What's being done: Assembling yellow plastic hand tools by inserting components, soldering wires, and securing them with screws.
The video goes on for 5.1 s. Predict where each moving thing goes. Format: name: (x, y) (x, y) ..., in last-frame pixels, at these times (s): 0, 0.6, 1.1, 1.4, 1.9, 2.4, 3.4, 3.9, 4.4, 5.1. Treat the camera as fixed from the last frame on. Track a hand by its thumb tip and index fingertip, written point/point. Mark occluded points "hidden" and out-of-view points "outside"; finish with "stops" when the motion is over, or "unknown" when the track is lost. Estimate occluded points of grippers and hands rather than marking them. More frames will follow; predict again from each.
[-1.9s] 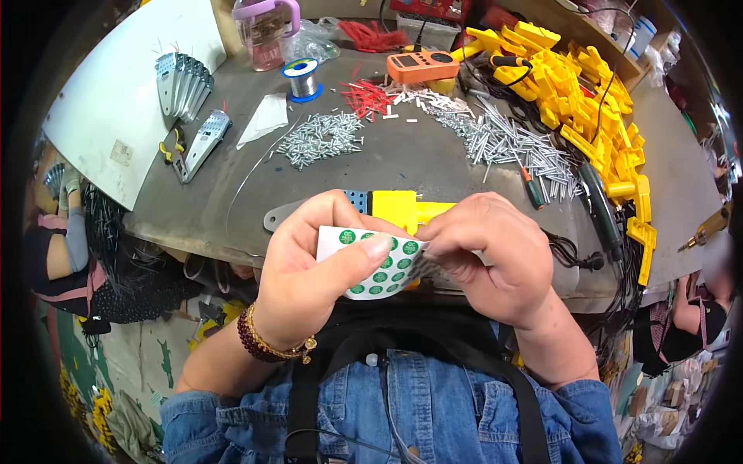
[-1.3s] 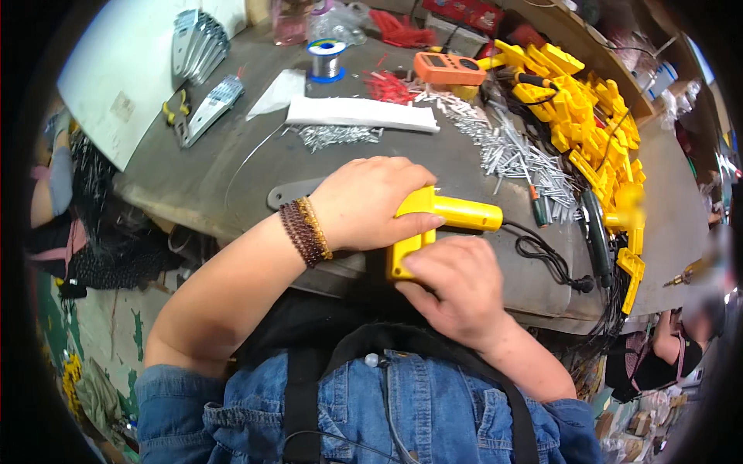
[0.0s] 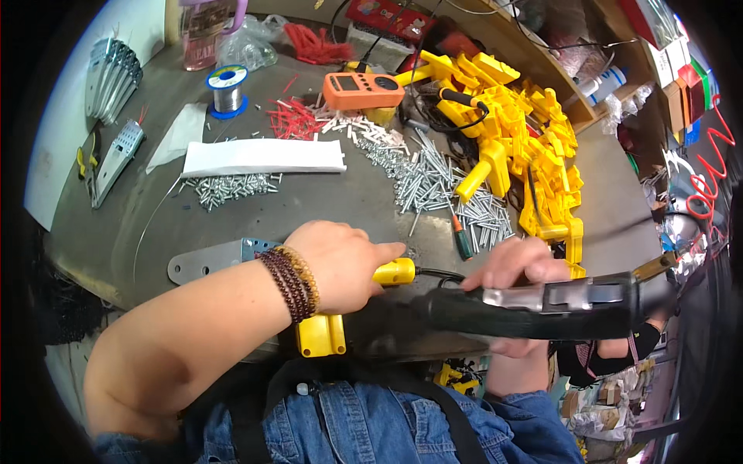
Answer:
yellow pipe welding tool with metal plate: (323, 319) (316, 327) (313, 279) (313, 279) (313, 279) (313, 279) (313, 279) (311, 282) (314, 280) (303, 282)
dark green electric screwdriver: (540, 311) (568, 222) (531, 223) (513, 224) stops
left hand: (377, 294)/(390, 253) (371, 280)/(375, 246) (235, 194)/(229, 181) (241, 196)/(237, 188) (315, 365)/(304, 352) (289, 351)/(293, 343) (261, 175)/(254, 168) (310, 246)/(302, 238) (307, 240)/(300, 238) (289, 228)/(287, 221)
right hand: (489, 360)/(523, 270) (529, 237)/(534, 189) (480, 213)/(491, 185) (297, 183)/(294, 172) (310, 171)/(297, 167) (319, 179)/(310, 173) (292, 184)/(297, 175) (322, 201)/(323, 190) (394, 283)/(406, 279) (495, 258)/(505, 248)

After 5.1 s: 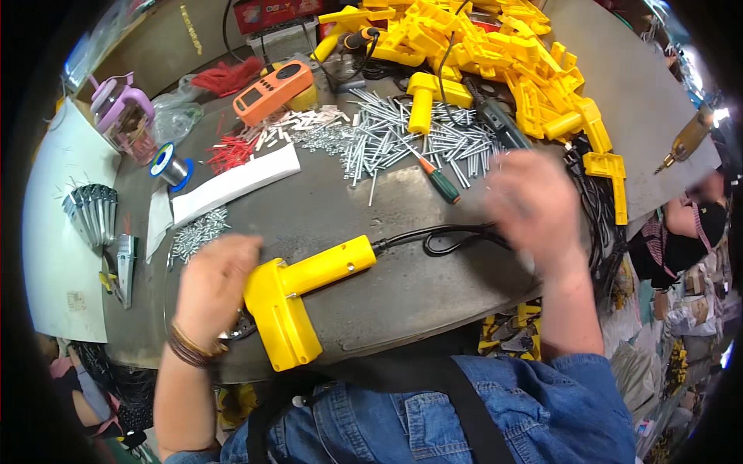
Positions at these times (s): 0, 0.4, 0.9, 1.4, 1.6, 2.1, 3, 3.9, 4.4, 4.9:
yellow pipe welding tool with metal plate: (276, 296) (276, 296) (292, 311) (306, 335) (308, 336) (313, 330) (329, 321) (337, 299) stops
dark green electric screwdriver: (504, 128) (521, 139) (554, 192) (542, 169) (486, 146) (433, 176) (404, 137) (200, 333) (168, 368) (166, 313)
left hand: (253, 253)/(254, 246) (234, 227)/(229, 221) (367, 231)/(348, 230) (370, 272)/(362, 243) (368, 271)/(350, 253) (352, 286)/(342, 263) (352, 270)/(344, 243) (333, 240)/(340, 234) (345, 227)/(346, 225) (321, 296)/(309, 271)
right hand: (490, 192)/(498, 175) (536, 174)/(546, 140) (520, 239)/(511, 136) (435, 248)/(418, 65) (368, 246)/(360, 107) (336, 274)/(330, 187) (452, 260)/(327, 109) outside/(207, 357) (238, 463)/(210, 375) (234, 446)/(171, 301)

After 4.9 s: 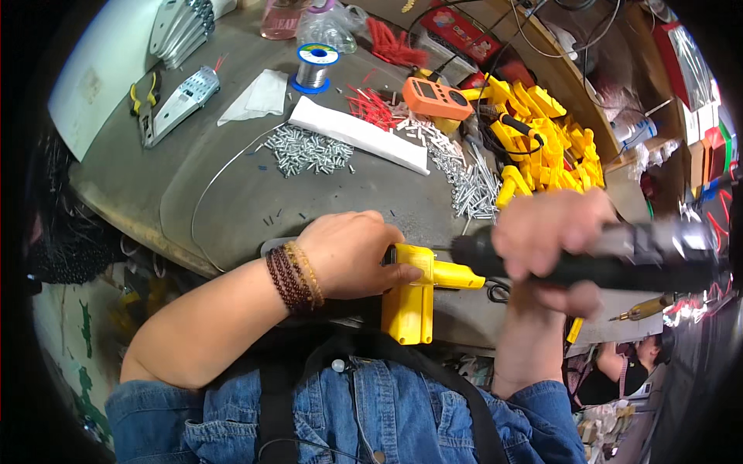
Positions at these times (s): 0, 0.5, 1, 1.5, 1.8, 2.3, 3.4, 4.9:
yellow pipe welding tool with metal plate: (409, 288) (408, 290) (404, 286) (388, 279) stops
dark green electric screwdriver: (598, 255) (540, 186) (554, 231) (542, 312) (536, 306) (522, 284) (508, 276) (506, 279)
left hand: (409, 276)/(393, 250) (412, 272)/(399, 244) (401, 268)/(396, 246) (443, 201)/(440, 200) (438, 188)/(438, 181) (357, 236)/(359, 232) (359, 302)/(395, 242) (358, 216)/(360, 210)
right hand: (580, 324)/(576, 247) (542, 229)/(498, 180) (574, 258)/(547, 208) (584, 317)/(576, 292) (574, 312)/(567, 286) (559, 286)/(551, 264) (550, 281)/(538, 253) (551, 289)/(538, 253)

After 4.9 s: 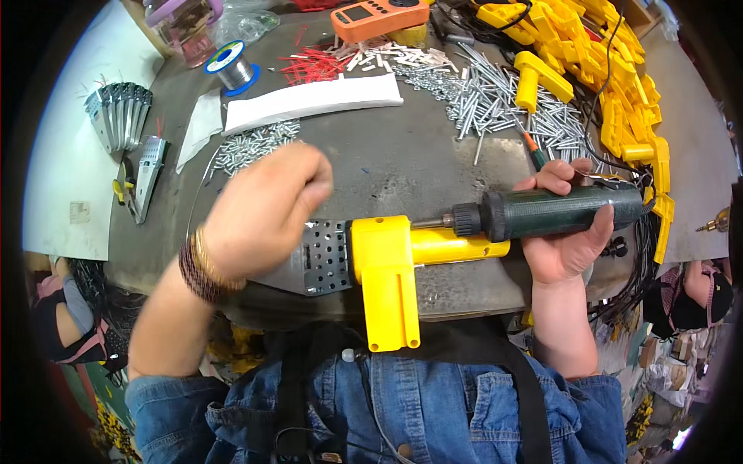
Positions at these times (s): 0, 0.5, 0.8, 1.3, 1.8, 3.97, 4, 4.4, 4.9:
yellow pipe welding tool with metal plate: (384, 258) (386, 263) (388, 264) (386, 264) (386, 263) (374, 275) stops
dark green electric screwdriver: (551, 213) (552, 212) (553, 211) (552, 212) (553, 212) (547, 219) (546, 220) (549, 223) (590, 261)
yellow and black pliers: (124, 189) (124, 189) (124, 189) (124, 189) (124, 189) (242, 111) (246, 109) (224, 111) (114, 200)
left hand: (320, 198)/(317, 190) (321, 246)/(319, 241) (331, 252)/(323, 242) (327, 252)/(327, 237) (328, 250)/(330, 241) (270, 81)/(304, 50) (281, 76)/(305, 48) (272, 80)/(285, 52) (130, 206)/(107, 169)
right hand: (619, 219)/(590, 164) (624, 216)/(596, 169) (620, 215)/(595, 173) (620, 218)/(597, 177) (621, 217)/(600, 172) (605, 222)/(580, 173) (603, 223)/(579, 175) (601, 243)/(587, 169) (621, 336)/(648, 247)

